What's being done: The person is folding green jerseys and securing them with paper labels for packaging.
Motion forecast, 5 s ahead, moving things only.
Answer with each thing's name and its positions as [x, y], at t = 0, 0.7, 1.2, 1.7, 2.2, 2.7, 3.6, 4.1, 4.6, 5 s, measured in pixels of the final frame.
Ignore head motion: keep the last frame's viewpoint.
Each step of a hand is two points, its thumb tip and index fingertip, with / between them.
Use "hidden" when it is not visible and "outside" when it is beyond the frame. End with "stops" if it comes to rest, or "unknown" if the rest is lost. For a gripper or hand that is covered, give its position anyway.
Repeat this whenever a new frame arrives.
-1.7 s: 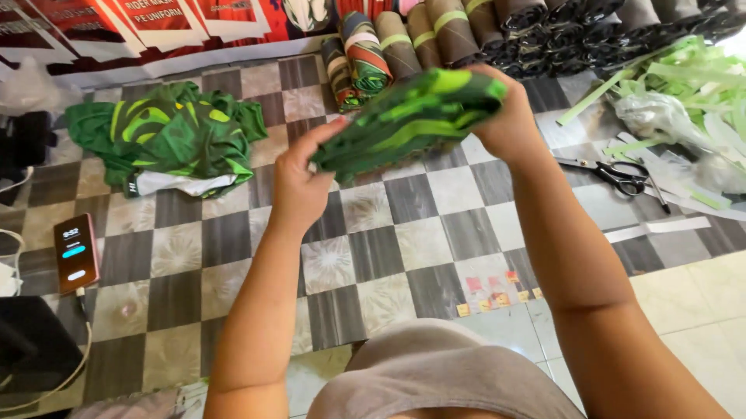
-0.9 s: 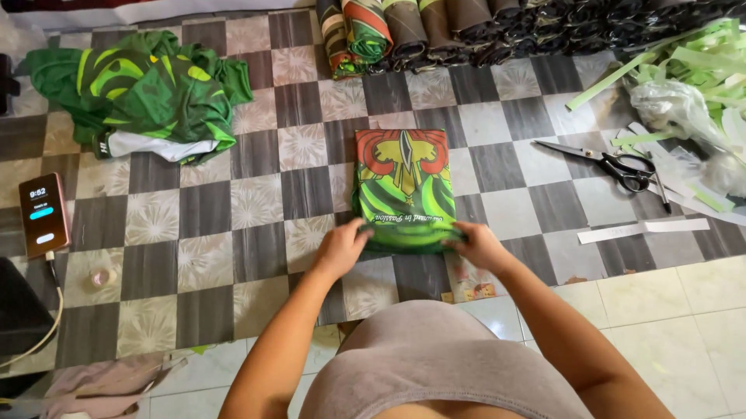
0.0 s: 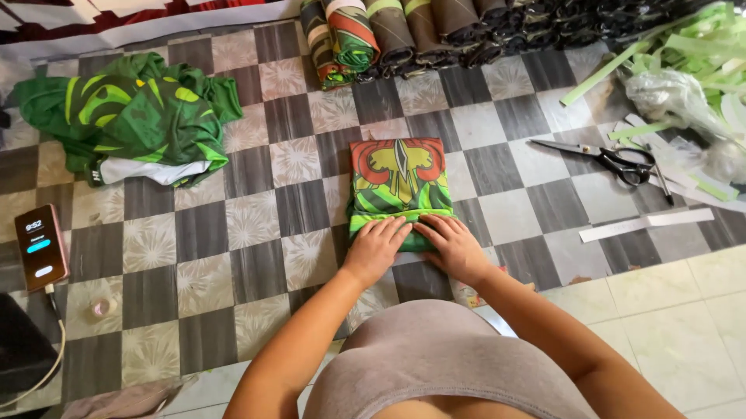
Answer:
green printed jersey: [400, 192] [400, 208] [398, 202] [389, 237] [395, 235] [392, 230] [411, 249] stops
white paper strip: [647, 223] [647, 223] [647, 223] [647, 223] [647, 223] [647, 223] [421, 248] [407, 244] stops
left hand: [400, 244]/[409, 226] [395, 224]/[383, 208] [394, 227]/[401, 210] [396, 248]/[383, 228] [395, 222]/[384, 209] [386, 210]/[391, 195] [397, 236]/[396, 214] [393, 238]/[401, 217] [401, 237]/[394, 221] [402, 235]/[390, 233]
right hand: [418, 252]/[414, 224] [419, 219]/[420, 214] [412, 245]/[410, 213] [405, 219]/[403, 215] [392, 198]/[403, 204] [585, 200]/[573, 190] [426, 250]/[427, 252] [419, 252]/[425, 266] [421, 251]/[427, 263] [441, 263]/[441, 263]

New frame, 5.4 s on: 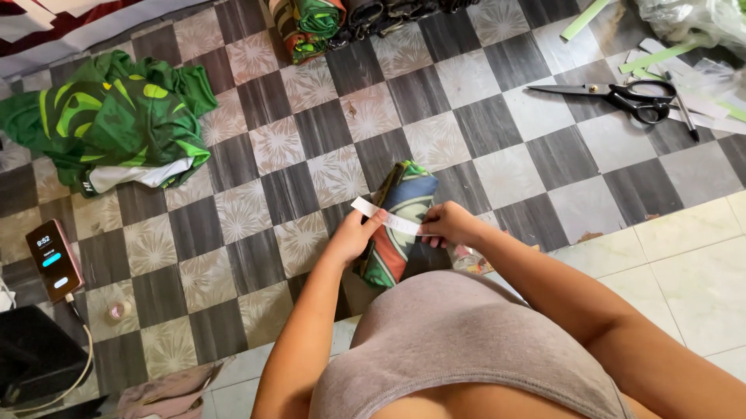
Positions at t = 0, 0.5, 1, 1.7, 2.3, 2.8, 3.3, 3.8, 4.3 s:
green printed jersey: [396, 225] [387, 215] [443, 253] [428, 246] [424, 241] [425, 245] [422, 247] [418, 250] [361, 277]
white paper strip: [393, 220] [383, 224] [418, 227] [420, 228] [423, 229] [428, 243] [430, 247] [426, 248] [361, 273]
left hand: [388, 210]/[379, 211] [368, 212]/[368, 195] [433, 271]/[429, 236] [439, 266]/[432, 242] [436, 265]/[426, 235] [427, 277]/[423, 247] [423, 274]/[425, 257] [421, 274]/[427, 249] [355, 297]/[357, 281]
right hand: [418, 232]/[421, 230] [407, 220]/[409, 213] [415, 225]/[418, 220] [427, 223]/[429, 222] [432, 276]/[430, 240] [434, 247]/[436, 247] [436, 249]/[437, 243] [434, 251]/[437, 232] [371, 267]/[371, 245]

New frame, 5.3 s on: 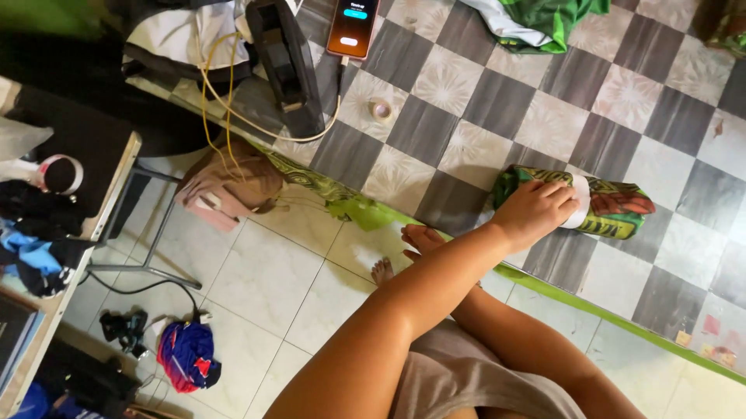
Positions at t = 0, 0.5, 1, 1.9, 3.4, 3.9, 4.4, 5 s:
green printed jersey: [576, 204] [578, 203] [591, 200] [586, 201] [586, 203] [606, 203] [607, 198] [607, 197]
white paper strip: [577, 201] [577, 198] [596, 197] [593, 200] [588, 204] [611, 203] [609, 196] [616, 195]
left hand: [562, 208]/[572, 203] [542, 212]/[569, 202] [568, 202]/[589, 187] [554, 207]/[593, 192] [419, 169]/[423, 133] [562, 211]/[594, 191] [571, 210]/[619, 199] [564, 220]/[600, 198]
right hand: [412, 226]/[412, 227] [548, 281]/[539, 273] [602, 206]/[605, 199] [594, 195]/[596, 185] [449, 213]/[443, 218] [637, 200]/[619, 205] [604, 190]/[600, 196] [623, 175]/[605, 170]

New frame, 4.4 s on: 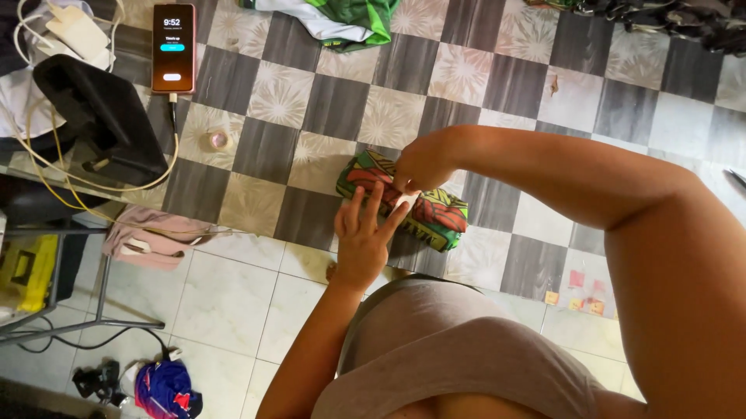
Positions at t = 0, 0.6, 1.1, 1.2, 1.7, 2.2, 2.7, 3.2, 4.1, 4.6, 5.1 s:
green printed jersey: [404, 203] [406, 200] [416, 193] [434, 153] [460, 135] outside outside outside stops
white paper strip: [403, 200] [410, 198] [433, 169] [438, 163] [462, 133] outside outside outside stops
green BAYHONAN jersey: [324, 20] [324, 20] [324, 20] [324, 20] [324, 20] [324, 20] outside [349, 27] [420, 80] [580, 148] [541, 189]
left hand: [372, 221]/[410, 203] [383, 227]/[403, 202] [418, 220]/[423, 166] [429, 194]/[413, 145] [440, 101]/[430, 98] [452, 12]/outside [387, 42]/outside [419, 147]/[438, 138] [359, 65]/[360, 65] outside [428, 79]/[414, 48]
right hand: [410, 191]/[416, 195] [423, 173]/[418, 168] [457, 139]/[437, 153] [491, 135]/[450, 134] [479, 181]/[495, 107] outside outside [423, 95]/[428, 79] [545, 181]/[545, 169] outside [739, 277]/[736, 301]

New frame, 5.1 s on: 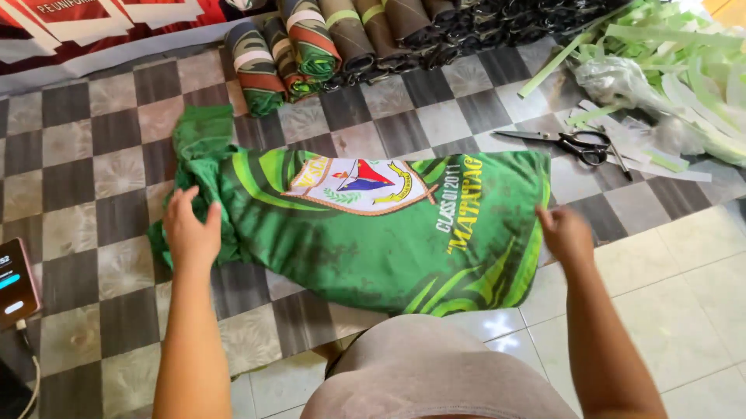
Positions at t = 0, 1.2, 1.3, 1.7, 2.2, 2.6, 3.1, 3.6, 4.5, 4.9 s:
green BAYHONAN jersey: [367, 227] [352, 151] [372, 160] [365, 233] [355, 230] [364, 203] [350, 202] [338, 214] [339, 216] [334, 207]
left hand: [211, 205]/[189, 189] outside outside [229, 119]/[219, 103] [252, 220]/[223, 235] [282, 13]/outside [247, 214]/[197, 180] [211, 201]/[170, 181] [237, 217]/[171, 191] [279, 245]/[257, 215]

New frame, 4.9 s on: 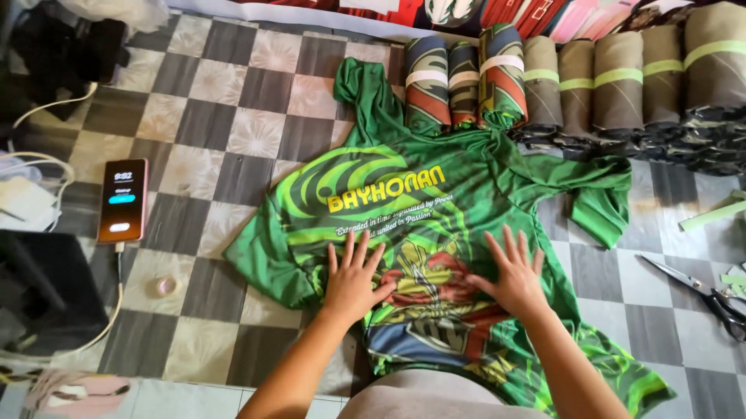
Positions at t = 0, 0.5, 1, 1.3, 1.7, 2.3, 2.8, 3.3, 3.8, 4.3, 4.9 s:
green BAYHONAN jersey: [420, 239] [410, 237] [370, 231] stops
ballpoint pen: hidden hidden outside outside outside outside outside outside outside outside [743, 392]
white paper strip: hidden hidden hidden outside outside outside outside outside [704, 380] [729, 384] [732, 386]
left hand: [394, 287]/[383, 245] [412, 293]/[399, 251] [653, 362]/[659, 316] [725, 384]/[743, 355] outside outside outside outside [662, 370]/[676, 357] [679, 411]/[688, 384] [678, 418]/[687, 387]
right hand: [468, 281]/[486, 233] [528, 308]/[545, 271] outside outside outside outside outside outside outside outside [679, 357]/[686, 371]

